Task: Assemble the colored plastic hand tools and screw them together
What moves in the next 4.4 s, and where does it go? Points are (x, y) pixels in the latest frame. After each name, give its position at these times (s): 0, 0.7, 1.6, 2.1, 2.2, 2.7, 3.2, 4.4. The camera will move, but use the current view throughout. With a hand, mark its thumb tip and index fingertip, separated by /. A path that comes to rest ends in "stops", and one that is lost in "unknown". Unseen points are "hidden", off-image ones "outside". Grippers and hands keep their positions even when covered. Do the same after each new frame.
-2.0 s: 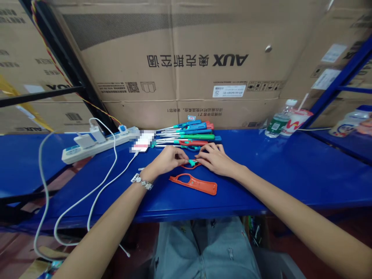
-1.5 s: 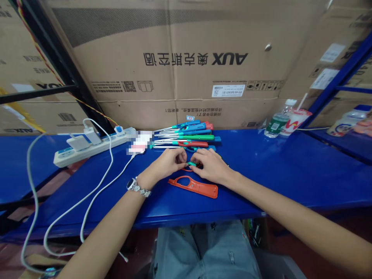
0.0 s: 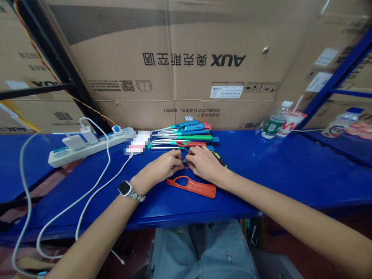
left hand: (182, 166)/(184, 171) (181, 165)/(183, 170) (178, 163)/(184, 163) (176, 164)/(186, 163) (178, 164)/(188, 161) (175, 165)/(187, 164) (169, 165)/(176, 162) (174, 165)/(178, 166)
right hand: (188, 161)/(188, 164) (187, 165)/(188, 166) (193, 167)/(188, 165) stops

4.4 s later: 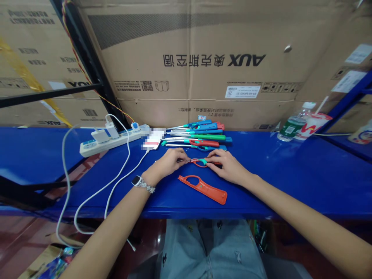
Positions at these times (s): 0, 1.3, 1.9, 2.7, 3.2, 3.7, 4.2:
red plastic handle cover: (205, 189) (205, 189) (205, 189) (215, 156) (210, 155) (208, 158) (204, 158)
left hand: (188, 161)/(191, 163) (187, 163)/(188, 162) (184, 160)/(190, 157) (208, 164)/(213, 151) (209, 166)/(206, 154) (204, 166)/(202, 159) (200, 166)/(199, 159)
right hand: (207, 164)/(203, 164) (193, 164)/(193, 166) (196, 165)/(194, 160) (216, 148)/(211, 154) (211, 161)/(208, 155) (207, 164)/(204, 157) (203, 163)/(200, 158)

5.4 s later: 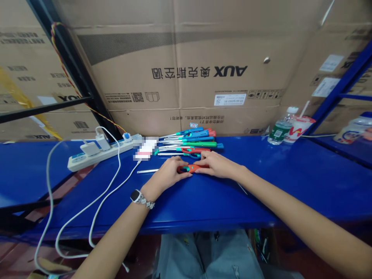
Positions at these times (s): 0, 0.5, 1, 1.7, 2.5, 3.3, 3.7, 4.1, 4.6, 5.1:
red plastic handle cover: (195, 168) (194, 167) (193, 167) (195, 168) (195, 170) (193, 169) (188, 170) (188, 171) (193, 171) hidden
left hand: (192, 174)/(191, 166) (190, 176)/(188, 166) (186, 175)/(185, 166) (181, 165)/(182, 168) (183, 167)/(184, 168) (190, 178)/(188, 162) (173, 173)/(176, 166) (172, 173)/(179, 168) (190, 179)/(183, 173) (173, 161)/(168, 163)
right hand: (195, 172)/(194, 170) (195, 171)/(194, 169) (195, 172)/(192, 169) (195, 172)/(194, 170) (192, 175)/(198, 170) (186, 171)/(187, 166) (181, 167)/(183, 170) (182, 168)/(185, 173) (187, 171)/(187, 168) (188, 168)/(193, 169)

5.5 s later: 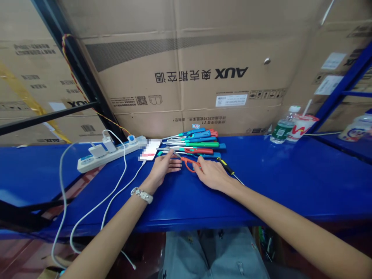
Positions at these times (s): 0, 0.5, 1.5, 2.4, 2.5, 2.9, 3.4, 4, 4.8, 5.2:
red utility lighter with metal nozzle: (192, 164) (189, 162) (190, 156) (187, 163) (184, 164) (188, 161) (185, 162) (138, 171) (176, 153) (179, 158)
small teal plastic collar: (160, 153) (160, 153) (160, 153) (160, 153) (160, 153) (160, 153) (160, 153) (183, 149) (221, 143) (216, 147)
left hand: (179, 150)/(179, 158) (181, 148)/(180, 149) (189, 143)/(187, 143) (196, 140)/(197, 150) (198, 147)/(198, 157) (198, 161)/(198, 150) (193, 161)/(192, 162) (147, 166)/(147, 170) (188, 153)/(184, 157) (188, 157)/(186, 159)
right hand: (194, 163)/(198, 166) (193, 163)/(196, 167) (193, 160)/(194, 165) (194, 157)/(199, 161) (200, 147)/(205, 152) (200, 146)/(202, 151) (194, 147)/(198, 153) (164, 155)/(160, 153) (220, 139)/(218, 141) (214, 142)/(217, 147)

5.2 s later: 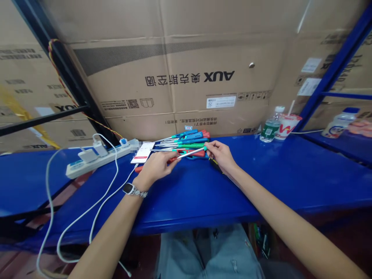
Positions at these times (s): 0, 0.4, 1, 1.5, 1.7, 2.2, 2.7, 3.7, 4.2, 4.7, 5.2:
red utility lighter with metal nozzle: (171, 160) (172, 161) (179, 160) (180, 163) (179, 162) (180, 161) (179, 156) (186, 162) (180, 173) (181, 172) (185, 172)
small teal plastic collar: (205, 148) (205, 151) (189, 154) (183, 162) (182, 162) (183, 160) (193, 152) (194, 145) (170, 169) (163, 176) (163, 176)
black and yellow screwdriver: (218, 170) (218, 170) (218, 170) (218, 170) (218, 170) (218, 170) (218, 170) (218, 170) (218, 170) (216, 166) (215, 163)
left hand: (180, 159)/(178, 161) (180, 160)/(178, 162) (186, 159)/(185, 160) (183, 165)/(185, 138) (185, 165)/(184, 139) (185, 165)/(188, 146) (182, 163)/(175, 162) (186, 164)/(178, 172) (143, 142)/(155, 158) (180, 156)/(176, 164) (191, 174)/(190, 169)
right hand: (204, 144)/(207, 149) (204, 144)/(211, 151) (191, 153)/(192, 151) (183, 158)/(191, 163) (182, 156)/(190, 164) (180, 156)/(189, 160) (193, 148)/(195, 152) (186, 152)/(185, 153) (176, 176)/(173, 170) (190, 160)/(187, 159) (209, 162)/(209, 160)

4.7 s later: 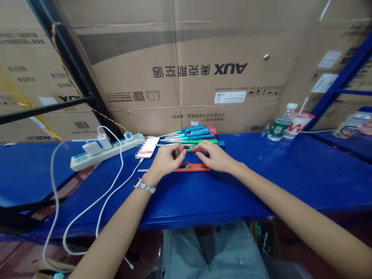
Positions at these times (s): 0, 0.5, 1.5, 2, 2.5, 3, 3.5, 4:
black and yellow screwdriver: (227, 163) (225, 159) (187, 143) (201, 140) (212, 141) (213, 141) (220, 140) (222, 139)
left hand: (187, 151)/(183, 158) (198, 169)/(197, 165) (169, 146)/(174, 148) (182, 155)/(182, 151) (193, 161)/(190, 162) (193, 160)/(191, 163) (199, 163)/(200, 164) (202, 170)/(199, 166)
right hand: (198, 155)/(194, 154) (216, 158)/(216, 156) (177, 143)/(183, 147) (192, 136)/(195, 140) (202, 135)/(204, 141) (202, 137)/(205, 141) (206, 137)/(210, 144) (208, 137)/(212, 144)

